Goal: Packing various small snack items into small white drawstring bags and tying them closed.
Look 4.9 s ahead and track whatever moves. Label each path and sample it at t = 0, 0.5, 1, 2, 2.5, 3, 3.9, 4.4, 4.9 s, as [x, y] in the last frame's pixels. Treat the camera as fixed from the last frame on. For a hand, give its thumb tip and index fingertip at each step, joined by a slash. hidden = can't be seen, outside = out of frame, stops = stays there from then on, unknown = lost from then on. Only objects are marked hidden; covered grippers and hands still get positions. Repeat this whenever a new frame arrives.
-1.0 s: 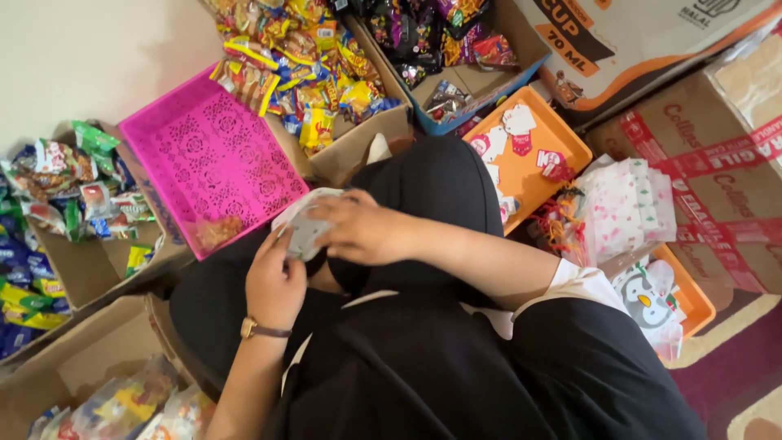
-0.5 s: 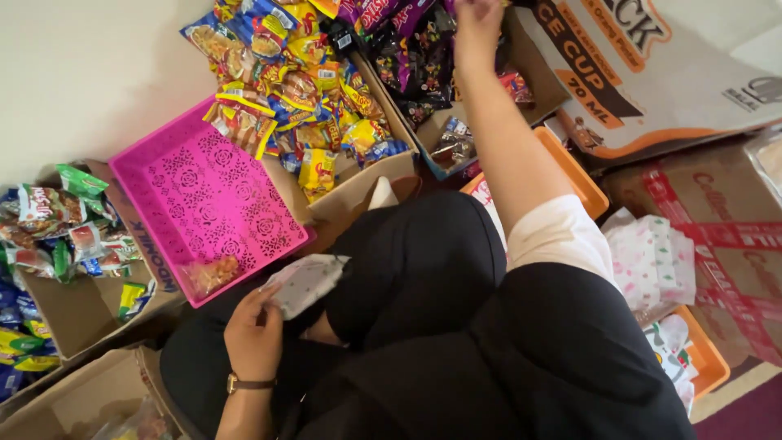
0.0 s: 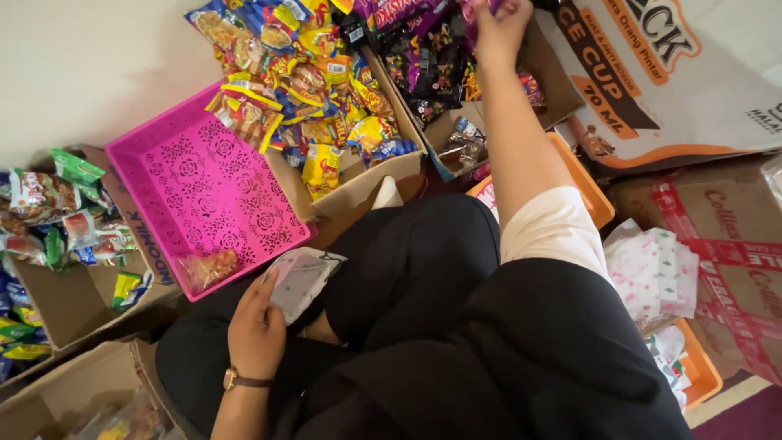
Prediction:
white drawstring bag: [302, 281] [310, 301] [324, 381] outside [313, 396] [290, 334] [283, 320] [295, 376] [303, 437]
purple snack packet: [481, 11] [462, 124] [323, 390] [327, 429] [340, 371] [277, 333] [271, 318] [280, 372] hidden
yellow and blue snack packet: hidden hidden hidden hidden hidden hidden [374, 142] [302, 340] [301, 424]
left hand: [271, 312]/[276, 274] [283, 338]/[284, 292] [309, 399]/[299, 370] outside/[324, 431] [317, 420]/[322, 379] [262, 368]/[253, 316] [252, 348]/[249, 301] [272, 388]/[257, 349] outside/[284, 398]
right hand: [481, 6]/outside [477, 144]/[487, 102] [353, 415]/[364, 357] [342, 426]/[327, 418] [319, 430]/[308, 401] [363, 158]/[364, 148] [396, 120]/[385, 117] [296, 385]/[272, 322] [327, 430]/[277, 417]

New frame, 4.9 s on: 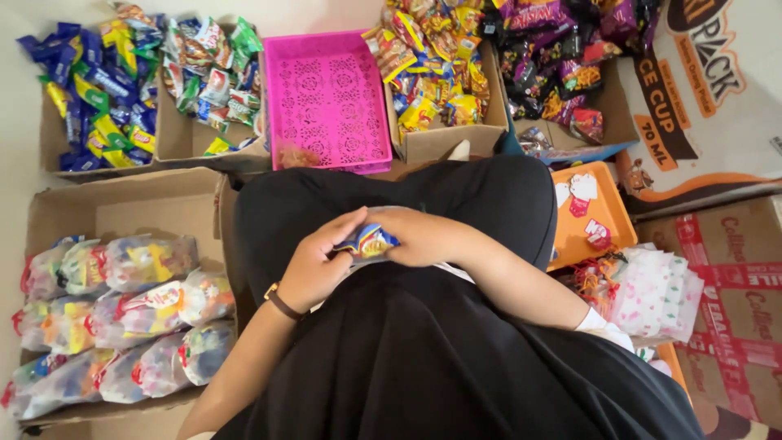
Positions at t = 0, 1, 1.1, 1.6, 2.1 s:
white drawstring bag: [364, 255] [339, 247] [339, 245] [341, 251] [335, 251]
yellow and blue snack packet: [369, 241] [351, 225] [353, 222] [350, 229] [342, 237]
left hand: [347, 258]/[366, 214] [345, 275]/[334, 246] [344, 273]/[335, 245] [333, 249]/[337, 239] [339, 257]/[337, 230]
right hand: [386, 256]/[355, 226] [353, 253]/[354, 237] [352, 252]/[359, 232] [349, 246]/[343, 218] [351, 258]/[344, 222]

